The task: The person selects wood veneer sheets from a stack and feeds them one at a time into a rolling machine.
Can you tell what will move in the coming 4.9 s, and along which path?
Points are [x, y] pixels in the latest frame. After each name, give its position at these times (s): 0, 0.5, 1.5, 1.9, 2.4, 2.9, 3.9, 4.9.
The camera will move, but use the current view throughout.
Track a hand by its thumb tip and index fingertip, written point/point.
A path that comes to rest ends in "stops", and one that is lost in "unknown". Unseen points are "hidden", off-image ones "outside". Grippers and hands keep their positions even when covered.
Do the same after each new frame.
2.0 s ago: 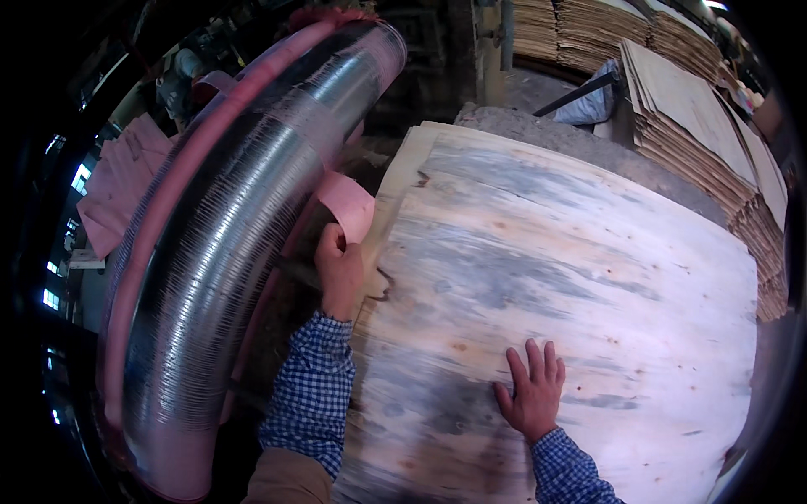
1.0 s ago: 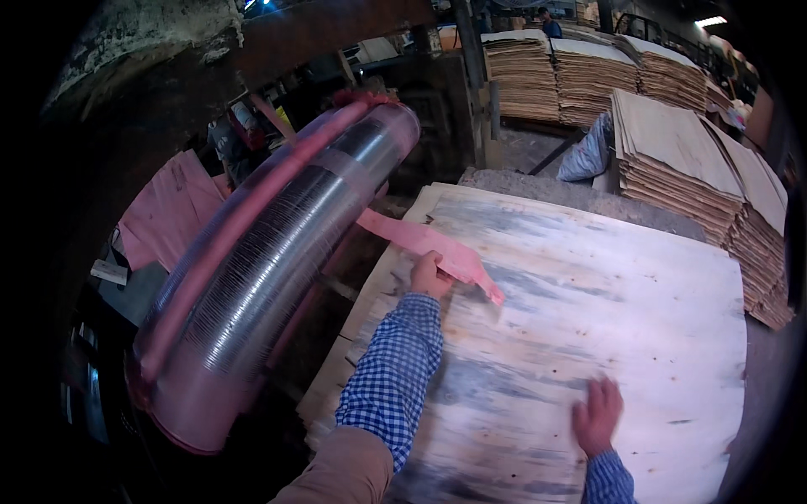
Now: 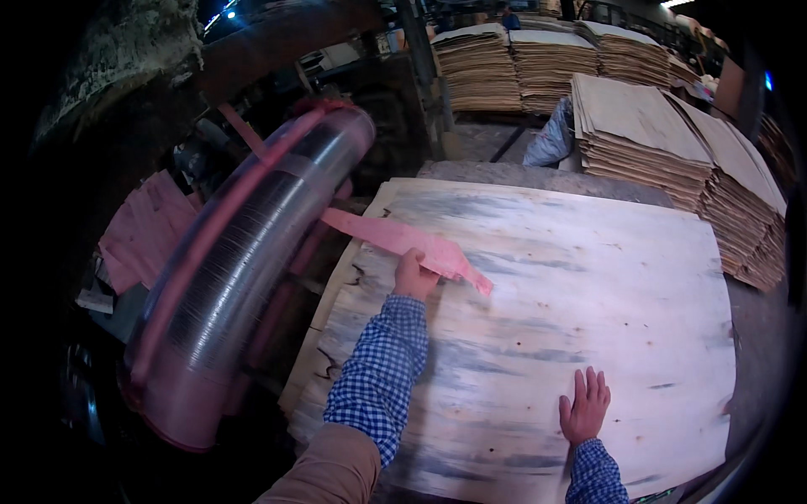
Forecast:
long pink veneer strip: [392, 236] [398, 240] [405, 247] [399, 246] [402, 260] [418, 264] [440, 285] [465, 294]
left hand: [423, 255]/[426, 244] [436, 262]/[438, 254] [455, 281]/[460, 272] [446, 280]/[451, 271] [451, 296]/[457, 283] [481, 302]/[484, 292] [512, 335]/[515, 324] [549, 354]/[551, 340]

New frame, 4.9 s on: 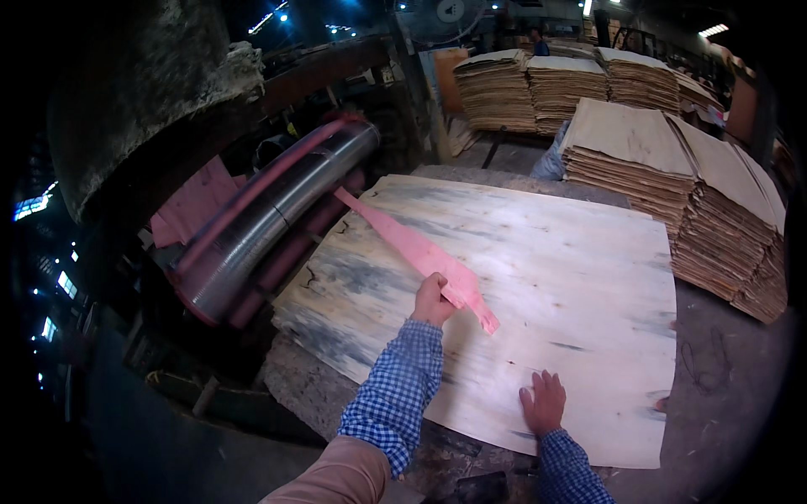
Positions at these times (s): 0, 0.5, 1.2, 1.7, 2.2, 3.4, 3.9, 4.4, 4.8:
long pink veneer strip: [403, 241] [403, 263] [406, 347] [402, 448] outside [480, 499] stops
gray-stained veneer sheet: [497, 283] [497, 283] [497, 283] [497, 283] [497, 283] [497, 283] [501, 300] [501, 289] [507, 317]
left hand: [444, 280]/[449, 273] [455, 318]/[460, 306] [478, 474]/[478, 453] outside unknown
right hand: [522, 396]/[537, 378] [529, 428]/[542, 408] [610, 421]/[607, 408] [601, 404]/[598, 390] [607, 410]/[603, 398] [699, 326]/[688, 324] [696, 285]/[688, 280] [623, 249]/[612, 238] [585, 256]/[572, 242]

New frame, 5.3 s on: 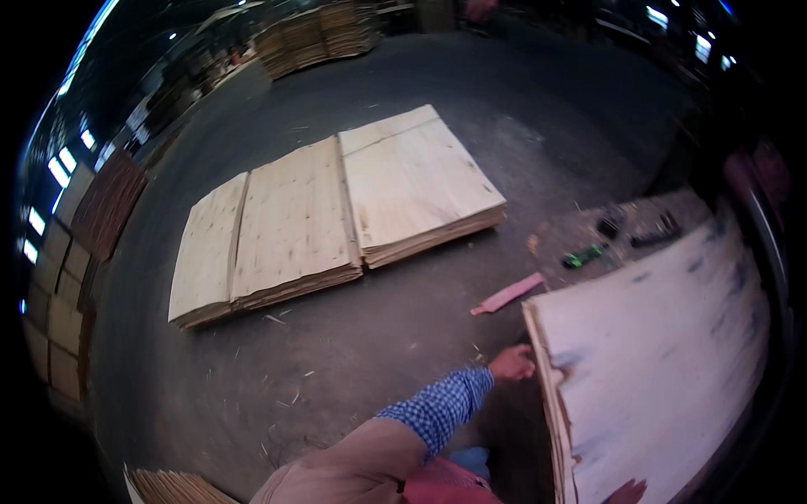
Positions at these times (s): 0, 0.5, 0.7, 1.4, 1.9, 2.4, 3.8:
left hand: [530, 362]/[527, 352] [295, 331]/[304, 337] [256, 350]/[269, 360] [214, 418]/[233, 420] [158, 343]/[171, 353] [168, 322]/[176, 333] [162, 304]/[167, 308]
right hand: [635, 473]/[649, 472] [474, 371]/[489, 362] [460, 351]/[474, 343] [278, 260]/[285, 251] [252, 273]/[263, 269] [220, 262]/[227, 257] [233, 282]/[244, 288]

